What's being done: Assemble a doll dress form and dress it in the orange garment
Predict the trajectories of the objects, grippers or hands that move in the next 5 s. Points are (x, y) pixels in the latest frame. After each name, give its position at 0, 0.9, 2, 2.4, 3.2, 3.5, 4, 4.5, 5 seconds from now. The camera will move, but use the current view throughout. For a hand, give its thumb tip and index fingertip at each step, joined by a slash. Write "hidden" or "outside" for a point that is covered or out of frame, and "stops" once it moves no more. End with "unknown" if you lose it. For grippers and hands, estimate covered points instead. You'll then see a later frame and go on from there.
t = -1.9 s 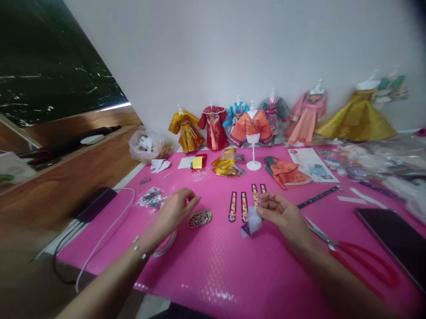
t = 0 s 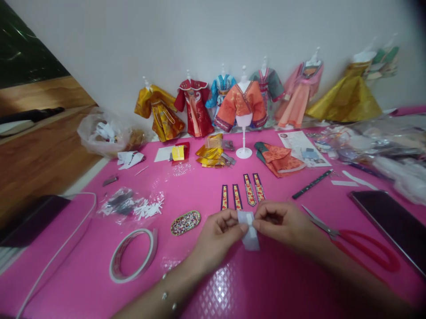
left hand: (255, 226)/(250, 229) (251, 224)/(248, 224) (250, 223)/(239, 226) (245, 220)/(238, 224) (252, 227)/(246, 229) (248, 226)/(243, 233) (249, 226)/(246, 234) (249, 227)/(245, 234) (247, 221)/(243, 225)
right hand: (254, 224)/(257, 230) (252, 227)/(258, 233) (250, 224)/(256, 232) (250, 225)/(254, 229) (251, 226)/(255, 230) (249, 227)/(254, 231) (248, 228)/(254, 233) (249, 228)/(254, 231) (250, 223)/(252, 224)

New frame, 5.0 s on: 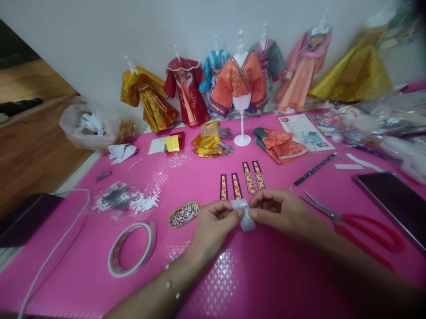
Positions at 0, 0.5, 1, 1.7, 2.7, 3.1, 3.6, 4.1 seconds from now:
pale gray-backed fabric sash strip: (245, 215) (243, 211) (242, 209) (243, 210) (243, 211) (239, 207) (243, 216) (254, 227)
small white tape backing piece: hidden (246, 209) (246, 210) (247, 211) (250, 209) (251, 207) (253, 193) (254, 187)
left hand: (246, 210)/(242, 215) (243, 211)/(242, 221) (243, 212)/(243, 223) (246, 213)/(244, 219) (247, 208)/(245, 213) (239, 201)/(238, 200) (246, 211)/(243, 210) (260, 229)/(254, 232)
right hand: (250, 213)/(252, 213) (253, 211)/(251, 221) (253, 211)/(252, 223) (255, 212)/(254, 223) (257, 214)/(256, 220) (257, 212)/(261, 217) (255, 195)/(259, 200) (255, 190)/(259, 196)

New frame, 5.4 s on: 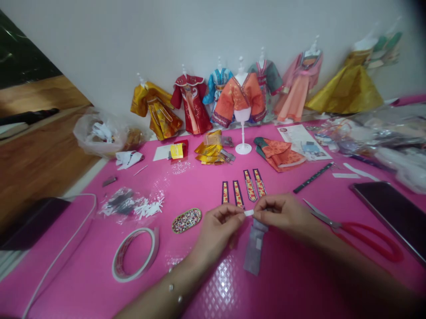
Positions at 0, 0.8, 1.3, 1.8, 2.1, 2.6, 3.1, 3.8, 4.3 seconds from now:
pale gray-backed fabric sash strip: (256, 244) (257, 245) (258, 248) (257, 246) (255, 246) (259, 230) (264, 229) (244, 214) (244, 220)
left hand: (247, 214)/(244, 218) (246, 225)/(252, 224) (141, 203)/(149, 203) (140, 208)/(147, 209) (184, 204)/(185, 211) (248, 206)/(260, 228) (270, 255)/(270, 245) (252, 223)/(250, 209) (256, 229)/(253, 212)
right hand: (256, 215)/(256, 219) (261, 206)/(255, 213) (258, 209)/(254, 217) (257, 208)/(253, 213) (255, 212)/(250, 210) (263, 194)/(259, 186) (262, 190)/(258, 182) (254, 216)/(251, 222) (255, 225)/(254, 230)

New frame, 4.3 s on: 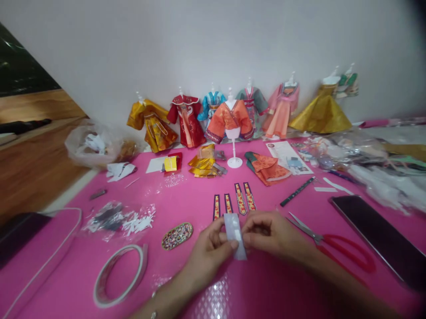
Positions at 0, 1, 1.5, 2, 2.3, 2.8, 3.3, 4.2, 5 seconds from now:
pale gray-backed fabric sash strip: (234, 235) (238, 241) (238, 243) stops
left hand: (245, 244)/(243, 226) (245, 244)/(236, 247) (244, 243)/(233, 246) (244, 241)/(236, 247) (247, 246)/(238, 247) (247, 248)/(240, 250) (245, 246)/(240, 245) stops
right hand: (244, 239)/(244, 245) (245, 244)/(251, 249) stops

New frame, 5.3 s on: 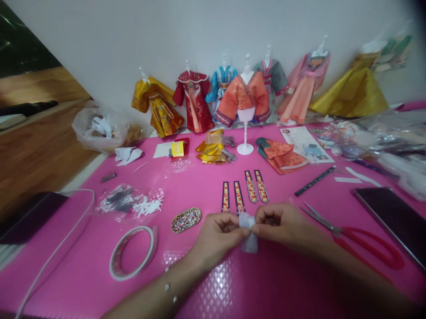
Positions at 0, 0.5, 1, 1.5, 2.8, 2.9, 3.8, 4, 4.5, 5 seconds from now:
pale gray-backed fabric sash strip: (248, 231) (245, 227) (245, 225) (246, 226) (245, 220) (244, 220) (242, 221) (248, 224) (260, 243) (259, 239)
small white tape backing piece: (251, 222) (248, 219) (249, 223) (249, 225) (250, 223) (250, 223) (263, 201) (266, 197) (264, 198) (247, 218)
left hand: (255, 231)/(249, 233) (251, 227)/(242, 229) (251, 228)/(243, 231) (252, 230)/(245, 232) (245, 225)/(242, 232) (246, 226)/(242, 233) (244, 234)/(235, 239) (251, 243)/(238, 246) (253, 255)/(252, 264) (246, 219)/(243, 220)
right hand: (249, 232)/(261, 234) (258, 225)/(253, 231) (256, 227)/(250, 233) (257, 226)/(254, 235) (255, 224)/(256, 226) (256, 223)/(256, 226) (261, 201)/(247, 200) (264, 196)/(259, 200) (268, 195)/(270, 205) (252, 216)/(251, 223)

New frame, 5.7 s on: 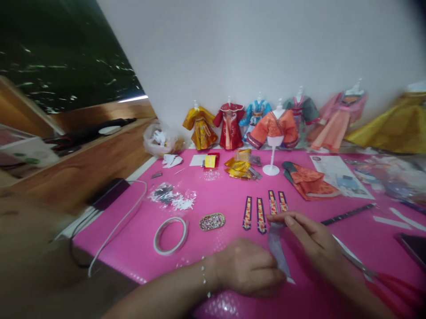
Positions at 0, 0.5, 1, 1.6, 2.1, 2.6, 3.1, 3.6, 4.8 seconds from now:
pale gray-backed fabric sash strip: (278, 249) (276, 256) (277, 257) (275, 258) (272, 246) (269, 261) (266, 272) (249, 270) (267, 262)
left hand: (281, 291)/(280, 292) (244, 239)/(243, 240) (186, 204)/(183, 203) (193, 206)/(190, 216) (260, 224)/(269, 232) (273, 287)/(276, 252) (268, 307)/(278, 271) (235, 295)/(243, 263) (233, 250)/(237, 237)
right hand: (284, 218)/(271, 219) (284, 225)/(272, 221) (284, 224)/(271, 223) (284, 227)/(270, 225) (299, 231)/(276, 225) (290, 234)/(275, 227) (285, 232)/(273, 229) (285, 243)/(274, 245) (296, 225)/(286, 223)

